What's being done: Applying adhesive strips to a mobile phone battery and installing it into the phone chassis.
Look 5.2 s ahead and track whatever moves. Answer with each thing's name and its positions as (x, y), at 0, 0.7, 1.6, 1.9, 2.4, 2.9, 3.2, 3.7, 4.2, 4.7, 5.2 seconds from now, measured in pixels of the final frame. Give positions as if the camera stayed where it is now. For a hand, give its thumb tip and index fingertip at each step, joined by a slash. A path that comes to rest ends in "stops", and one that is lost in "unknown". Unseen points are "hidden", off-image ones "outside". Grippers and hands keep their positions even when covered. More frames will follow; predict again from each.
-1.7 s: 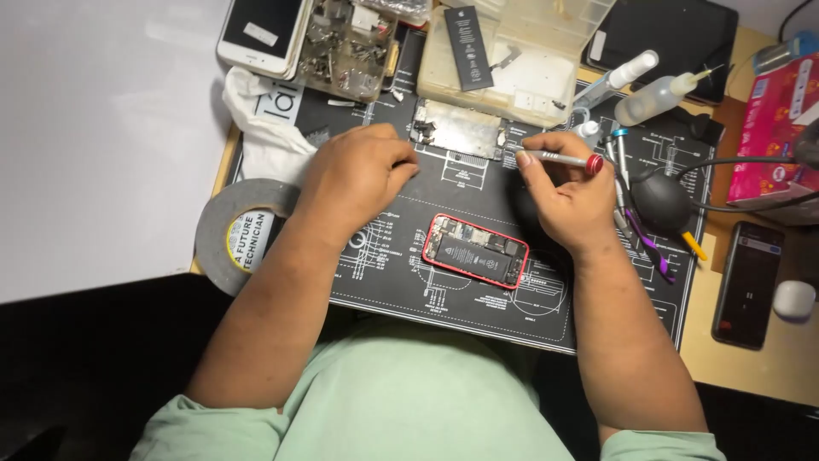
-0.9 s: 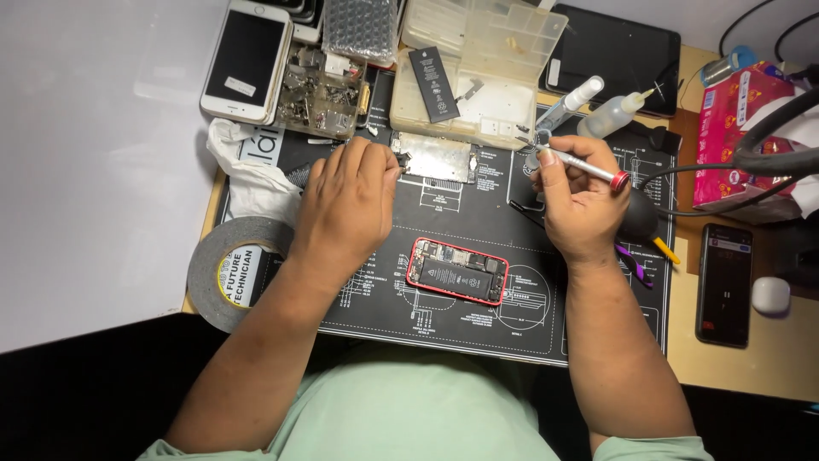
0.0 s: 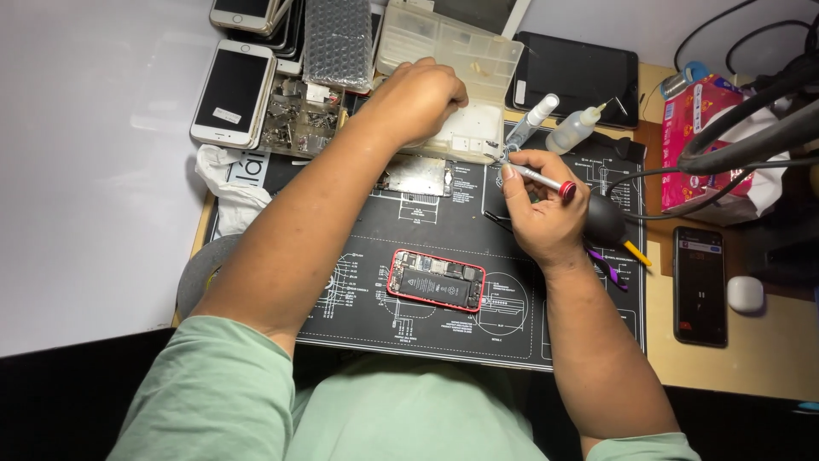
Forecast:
silver precision screwdriver with red cap: (536, 177) (482, 146) (522, 157) (524, 165) (526, 167) (530, 163) (529, 161) (528, 165) (541, 166) (538, 213) (526, 200)
left hand: (456, 104)/(463, 104) (405, 108)/(410, 106) (446, 159)/(445, 138) (457, 177)/(457, 153) (458, 173)/(460, 164) (459, 166)/(466, 145) (456, 169)/(460, 153) (454, 161)/(458, 162) (450, 130)/(455, 131) (463, 145)/(473, 151) (469, 152)/(479, 158)
right hand: (509, 168)/(512, 163) (469, 148)/(470, 129) (520, 160)/(506, 141) (526, 168)/(507, 153) (525, 169)/(506, 157) (531, 163)/(512, 150) (534, 162)/(514, 150) (525, 167)/(508, 157) (539, 163)/(523, 150) (508, 196)/(522, 191) (493, 185)/(507, 180)

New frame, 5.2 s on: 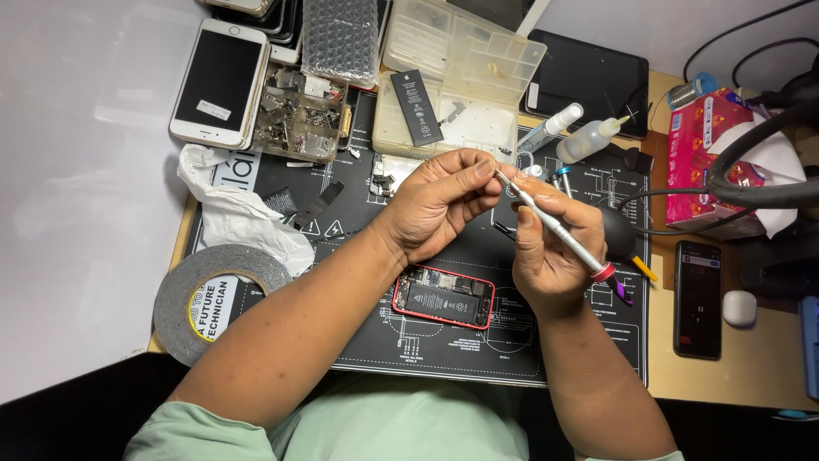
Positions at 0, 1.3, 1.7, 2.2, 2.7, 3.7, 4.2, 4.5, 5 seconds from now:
silver precision screwdriver with red cap: (555, 225) (584, 232) (522, 301) (516, 293) (509, 293) (476, 291) (474, 287) (507, 283) (539, 291)
left hand: (487, 163)/(496, 170) (466, 142)/(496, 150) (402, 108)/(452, 120) (406, 114)/(452, 126) (410, 114)/(454, 127) (404, 117)/(452, 128) (401, 118)/(450, 127) (394, 119)/(448, 131) (507, 168)/(468, 186)
right hand: (520, 207)/(535, 201) (553, 220)/(568, 210) (493, 304)/(492, 296) (487, 296)/(484, 288) (481, 298)/(479, 290) (475, 286)/(521, 304) (470, 289)/(504, 291) (491, 290)/(500, 263) (520, 290)/(530, 287)

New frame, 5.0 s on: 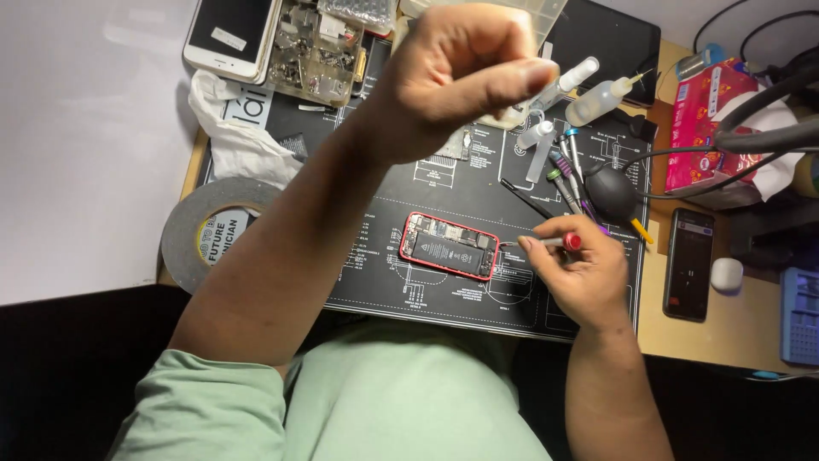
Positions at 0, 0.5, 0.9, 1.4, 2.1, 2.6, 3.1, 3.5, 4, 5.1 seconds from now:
silver precision screwdriver with red cap: (544, 242) (588, 120) (551, 80) (542, 76) (536, 77) (550, 153) (544, 180) (543, 182) (546, 184) (548, 209)
left hand: (546, 74)/(502, 99) (345, 79)/(402, 60) (406, 416)/(439, 327) outside/(178, 193) (391, 262)/(371, 253) (468, 165)/(471, 128) (468, 180)/(466, 176) (471, 183)/(472, 179) (471, 181)/(469, 181) (451, 203)/(453, 196)
right hand: (525, 241)/(536, 238) (559, 118)/(561, 119) (542, 81)/(536, 78) (536, 83)/(532, 67) (534, 86)/(529, 67) (538, 161)/(530, 143) (529, 184)/(523, 168) (527, 186)/(520, 171) (530, 190)/(523, 175) (529, 211)/(520, 196)

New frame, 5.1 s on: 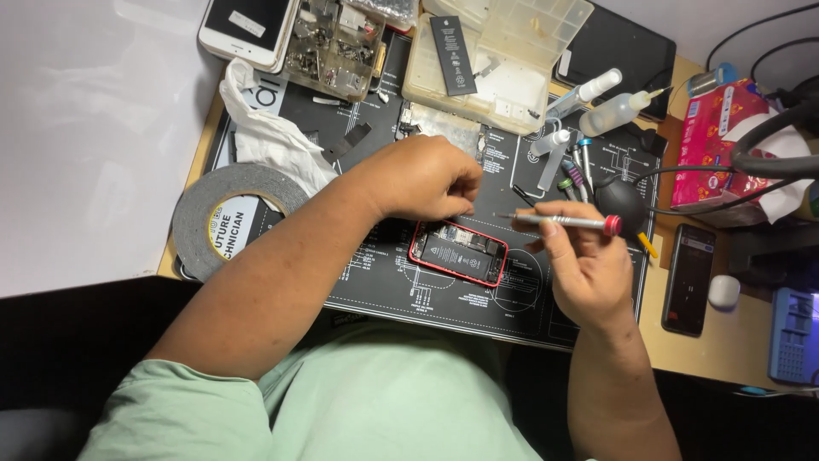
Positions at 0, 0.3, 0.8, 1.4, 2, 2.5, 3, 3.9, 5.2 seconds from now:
silver precision screwdriver with red cap: (564, 222) (540, 239) (528, 235) (520, 233) (511, 232) (510, 232) (506, 235) (486, 232) (481, 233)
left hand: (464, 209)/(465, 202) (446, 235)/(452, 224) (442, 236)/(450, 226) (442, 234)/(450, 226) (443, 233)/(451, 226) (444, 233)/(452, 226) (441, 211)/(452, 221) (438, 192)/(452, 204) (427, 191)/(453, 208)
right hand: (545, 223)/(535, 207) (528, 242)/(520, 231) (518, 237)/(510, 227) (508, 237)/(496, 229) (500, 237)/(493, 229) (502, 235)/(492, 228) (491, 239)/(485, 228) (474, 236)/(520, 200) (482, 238)/(507, 227)

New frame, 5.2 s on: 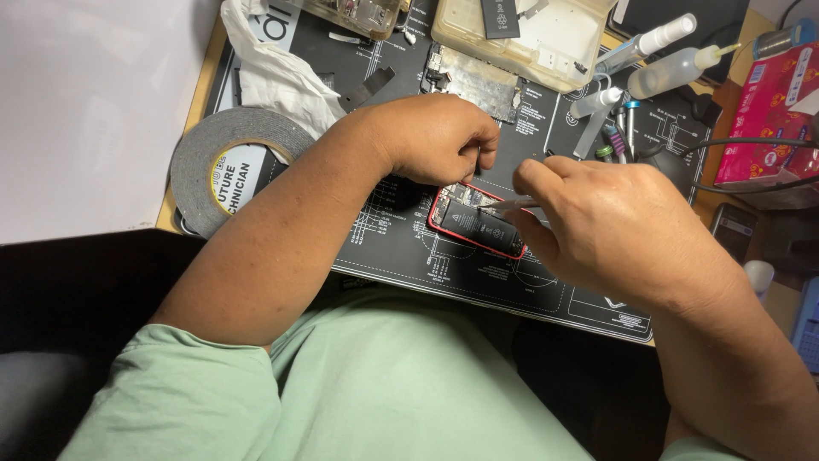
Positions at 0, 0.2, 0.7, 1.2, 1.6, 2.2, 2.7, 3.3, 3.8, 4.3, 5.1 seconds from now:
silver precision screwdriver with red cap: (514, 204) (514, 204) (514, 203) (515, 203) (511, 206) (585, 185) (629, 39) (619, 5) (634, 21) (625, 3) (666, 51)
left hand: (457, 153)/(482, 173) (458, 151)/(480, 173) (457, 151)/(481, 174) (458, 150)/(480, 175) (458, 165)/(480, 175) (469, 202)/(482, 180) (468, 203)/(481, 180) (468, 202)/(480, 181) (485, 180)/(492, 163) (491, 146)/(491, 135) (516, 105)/(514, 82)
right hand: (515, 209)/(546, 199) (519, 199)/(562, 210) (516, 204)/(548, 210) (518, 207)/(544, 207) (517, 210)/(538, 216) (567, 185)/(569, 187) (615, 37)/(619, 17) (612, 10)/outside (616, 20)/outside (616, 16)/outside (649, 42)/(638, 56)

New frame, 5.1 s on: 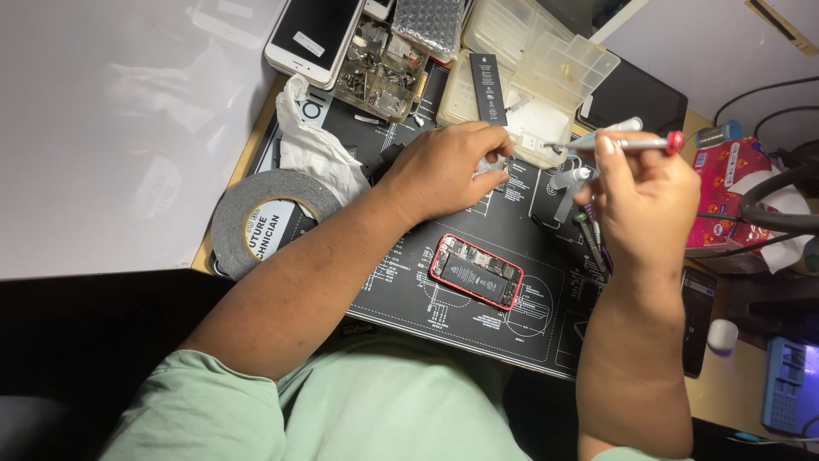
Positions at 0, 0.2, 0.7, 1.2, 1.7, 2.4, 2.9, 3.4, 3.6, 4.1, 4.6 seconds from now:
silver precision screwdriver with red cap: (617, 143) (615, 177) (592, 191) (601, 195) (606, 201) (605, 205) (606, 207) (573, 260) (562, 262) (548, 259) (545, 259)
left hand: (503, 176)/(502, 159) (519, 201)/(535, 171) (520, 200)/(527, 201) (523, 207)/(533, 206) (526, 204)/(531, 205) (521, 206)/(527, 207) (522, 210)/(529, 204) (478, 246)/(484, 238) (472, 256)/(477, 246) stops
right hand: (604, 136)/(597, 145) (612, 171)/(597, 176) (600, 186)/(580, 183) (606, 193)/(589, 184) (610, 200)/(594, 191) (604, 206)/(591, 194) (604, 206)/(592, 195) (566, 259)/(557, 251) (553, 261)/(543, 252) (538, 259)/(530, 251) (537, 260)/(529, 249)

